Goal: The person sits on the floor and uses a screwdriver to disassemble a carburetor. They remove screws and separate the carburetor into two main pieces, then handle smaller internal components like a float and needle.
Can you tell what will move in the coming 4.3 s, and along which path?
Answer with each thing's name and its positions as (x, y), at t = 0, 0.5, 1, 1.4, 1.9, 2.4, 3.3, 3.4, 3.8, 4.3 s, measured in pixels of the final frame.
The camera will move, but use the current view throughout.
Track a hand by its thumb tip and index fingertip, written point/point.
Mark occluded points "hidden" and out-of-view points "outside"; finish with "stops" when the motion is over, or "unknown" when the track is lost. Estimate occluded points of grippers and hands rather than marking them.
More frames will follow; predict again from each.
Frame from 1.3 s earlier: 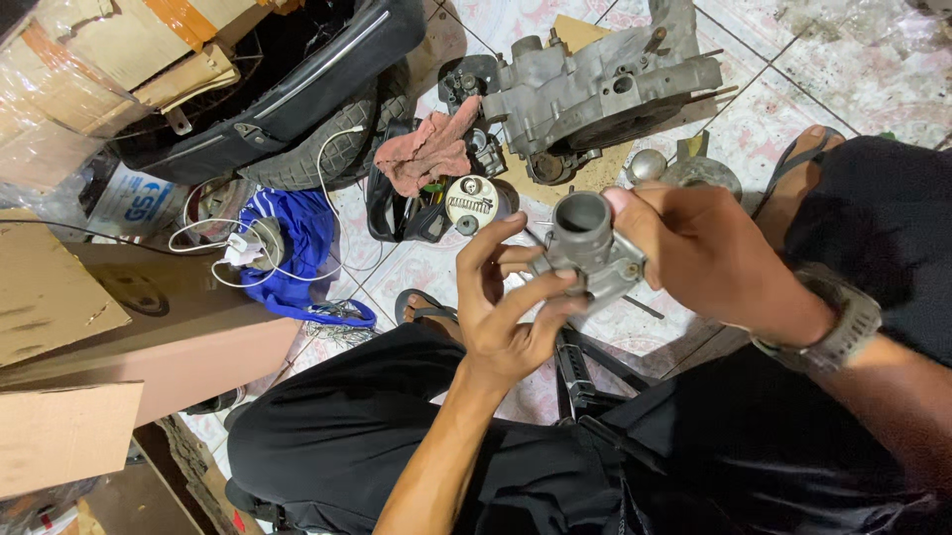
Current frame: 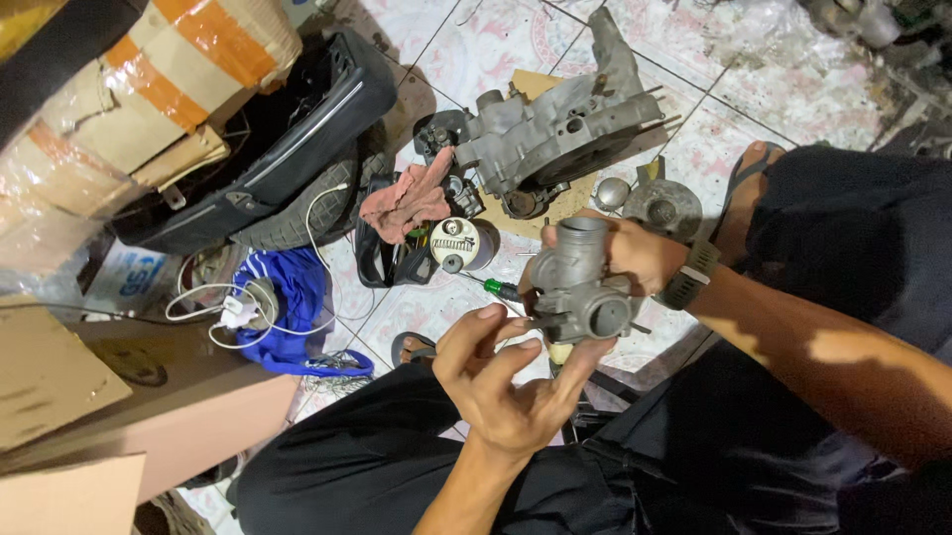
grey metal carburetor body with yellow float: (577, 285) (593, 294) (576, 287) (567, 272) (564, 263) (528, 274) (488, 277) (467, 279) (456, 293) (466, 293)
left hand: (601, 337)/(526, 347) (616, 348)/(544, 344) (587, 340)/(551, 346) (573, 322)/(578, 322) (548, 305)/(503, 240) (496, 265)/(511, 246) (439, 270)/(504, 254) (424, 276)/(478, 258) (419, 290)/(459, 269) (427, 292)/(464, 274)
right hand: (560, 246)/(556, 252) (556, 239)/(536, 297) (550, 233)/(552, 279) (543, 209)/(538, 255) (563, 203)/(574, 241) (554, 215)/(559, 259) (518, 256)/(507, 245) (537, 243)/(523, 238) (493, 291)/(486, 279) (481, 305)/(477, 284)

